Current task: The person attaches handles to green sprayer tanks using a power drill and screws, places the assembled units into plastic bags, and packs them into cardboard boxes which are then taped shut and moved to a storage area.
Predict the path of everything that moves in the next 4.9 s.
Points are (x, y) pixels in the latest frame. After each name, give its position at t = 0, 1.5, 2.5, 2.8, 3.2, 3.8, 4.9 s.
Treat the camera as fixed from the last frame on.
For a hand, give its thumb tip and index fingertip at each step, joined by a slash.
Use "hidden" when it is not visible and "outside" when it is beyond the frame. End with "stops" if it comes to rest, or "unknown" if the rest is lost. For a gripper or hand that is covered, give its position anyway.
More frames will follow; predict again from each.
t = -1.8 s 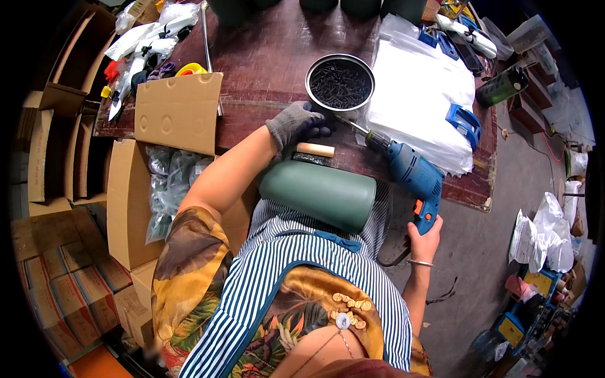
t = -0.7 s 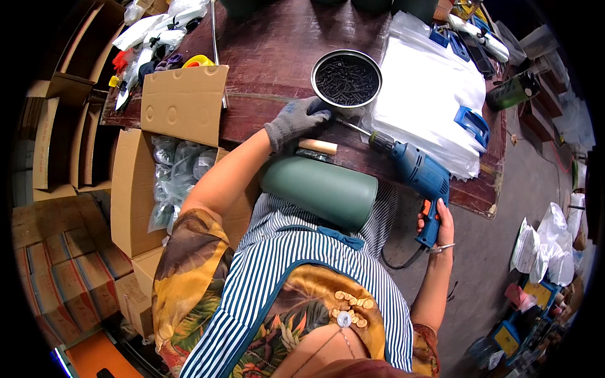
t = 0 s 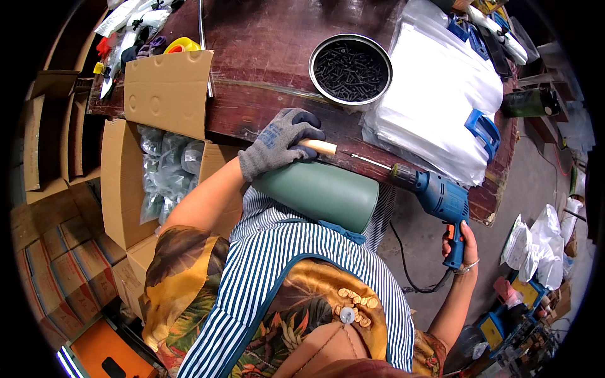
blue power drill: (441, 197) (466, 184) stops
green tank with wooden handle: (317, 192) (305, 206) (344, 177) (344, 177) (344, 177) (324, 174) hidden
clear plastic bag: (441, 96) (441, 96) (442, 90) (458, 90) (362, 136) (323, 171) hidden
left hand: (311, 157)/(320, 136) (299, 182)/(293, 165) (435, 92)/(427, 92) (438, 76)/(426, 67) (313, 156)/(316, 139) (381, 164)/(389, 123) (138, 260)/(132, 264)
right hand: (464, 221)/(451, 229) (484, 200)/(487, 192) (458, 92)/(451, 95) (511, 113)/(505, 111) (408, 208)/(415, 199) (349, 246)/(350, 244) (284, 194)/(282, 183)

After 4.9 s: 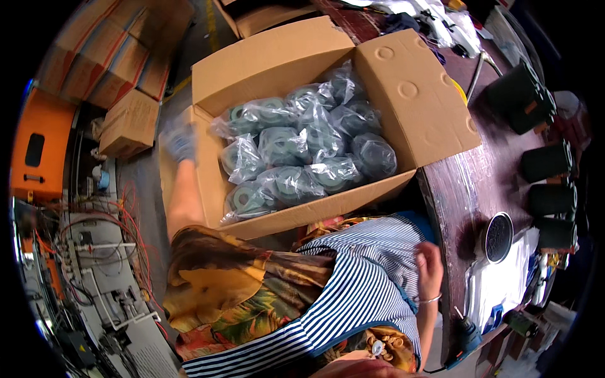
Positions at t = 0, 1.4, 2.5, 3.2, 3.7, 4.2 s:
large cardboard box: (302, 146) (287, 133) (284, 143) (311, 152) (292, 123) (302, 107)
left hand: (191, 125)/(181, 118) (191, 93)/(182, 98) (211, 217)/(216, 218) (187, 211)/(210, 210) (247, 171)/(231, 161) (263, 10)/(247, 2)
right hand: (418, 256)/(421, 247) (362, 197)/(367, 178) (410, 202)/(420, 191) (446, 193)/(446, 186) (419, 192)/(429, 179) (363, 190)/(363, 173)

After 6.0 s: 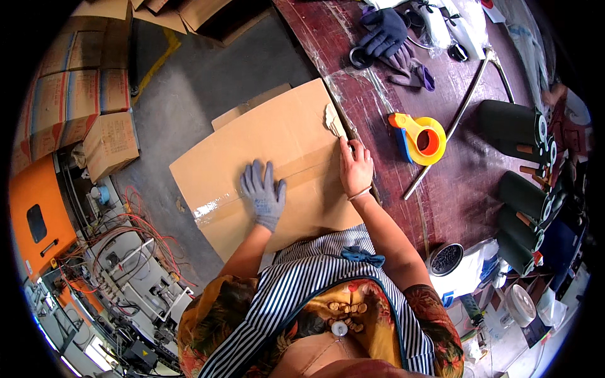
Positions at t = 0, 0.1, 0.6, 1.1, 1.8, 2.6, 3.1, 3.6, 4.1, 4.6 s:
large cardboard box: (269, 170) (269, 171) (273, 173) (274, 173) (270, 175) (268, 184) (266, 184) (262, 186) (259, 183) (231, 203)
orange and blue tape dispenser with yellow tape: (419, 139) (419, 139) (419, 139) (419, 139) (419, 139) (419, 139) (419, 139) (419, 134) (222, 210) (226, 200)
left hand: (286, 181)/(271, 162) (314, 170)/(304, 140) (322, 167)/(310, 130) (319, 170)/(313, 143) (317, 164)/(315, 146) (319, 176)/(313, 153) (317, 182)/(309, 159) (324, 183)/(313, 161) (326, 169)/(319, 154) (254, 213)/(252, 208)
right hand: (345, 155)/(346, 138) (345, 150)/(348, 133) (341, 146)/(354, 120) (340, 150)/(337, 130) (346, 155)/(349, 145) (352, 186)/(353, 171) (357, 191)/(358, 180) (414, 146)/(427, 144) (235, 219)/(234, 201) (239, 212)/(240, 191)

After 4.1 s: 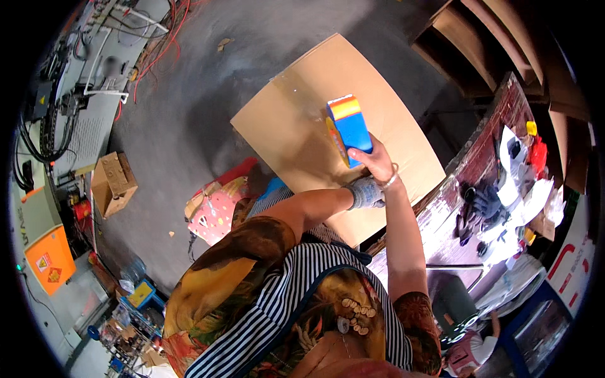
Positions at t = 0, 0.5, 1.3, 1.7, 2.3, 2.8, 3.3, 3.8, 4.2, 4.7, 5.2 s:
large cardboard box: (336, 137) (329, 124) (329, 124) (329, 124) (329, 124) (329, 124) (329, 113) (335, 136) (345, 140) stops
orange and blue tape dispenser with yellow tape: (348, 130) (348, 129) (334, 121) (336, 128) (328, 120) (326, 115) (327, 104) (336, 93) (401, 263) (390, 252) (375, 229)
left hand: (385, 199)/(393, 187) (347, 162)/(346, 156) (297, 82)/(286, 63) (322, 99)/(328, 104) (299, 84)/(303, 84) (288, 90)/(280, 85) (228, 82)/(251, 89) (321, 54)/(311, 48) (314, 51)/(304, 38) (312, 47)/(303, 36) (309, 45)/(300, 35)
right hand: (348, 151)/(349, 135) (348, 148)/(351, 134) (334, 145)/(336, 126) (333, 150)/(337, 130) (326, 138)/(335, 120) (322, 127)/(334, 117) (320, 110)/(337, 109) (328, 100)/(344, 102) (398, 275)/(407, 266) (386, 263)/(397, 262) (360, 220)/(374, 221)

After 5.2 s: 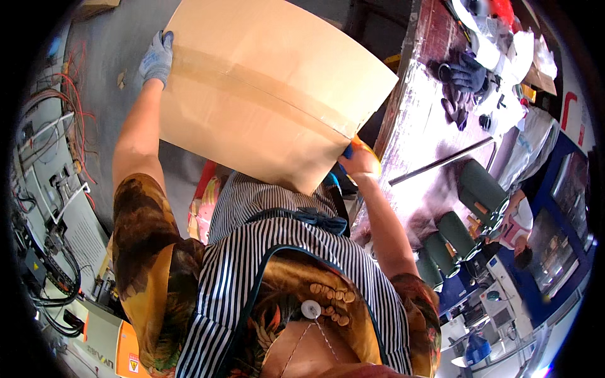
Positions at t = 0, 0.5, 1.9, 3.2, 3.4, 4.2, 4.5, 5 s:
large cardboard box: (269, 91) (274, 85) (191, 76) hidden hidden hidden hidden hidden
orange and blue tape dispenser with yellow tape: (359, 153) (427, 156) (393, 126) stops
left hand: (171, 32)/(160, 30) (187, 31)/(167, 23) (106, 87)/(109, 90) unknown
right hand: (337, 154)/(353, 146) (411, 159)/(428, 161) (315, 120)/(305, 140) unknown

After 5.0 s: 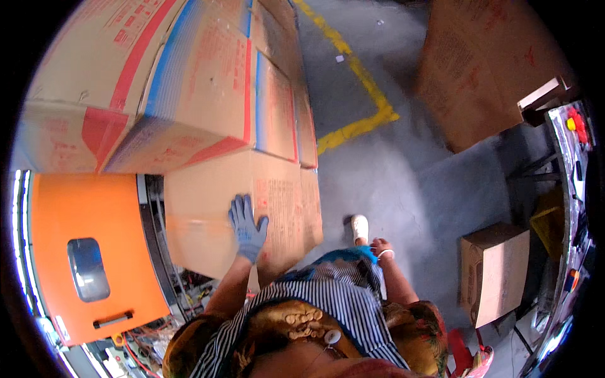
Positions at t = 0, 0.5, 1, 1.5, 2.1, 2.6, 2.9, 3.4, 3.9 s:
large cardboard box: (232, 215) (230, 208) (235, 225) hidden hidden hidden hidden (226, 209) (228, 201)
left hand: (266, 217)/(247, 196) (263, 204)/(249, 184) (246, 179)/(245, 168) (244, 183)/(248, 177) (230, 175)/(234, 173) (231, 159)/(234, 163) (243, 165)/(243, 168) (193, 251)/(188, 257) (240, 267)/(244, 254)
right hand: (373, 238)/(373, 239) (387, 219)/(383, 222) (309, 166)/(308, 173) (303, 144)/(301, 158) (296, 124)/(295, 136) (289, 111)/(289, 119) (289, 108)/(290, 114) (366, 92)/(364, 95) (415, 149)/(420, 149)

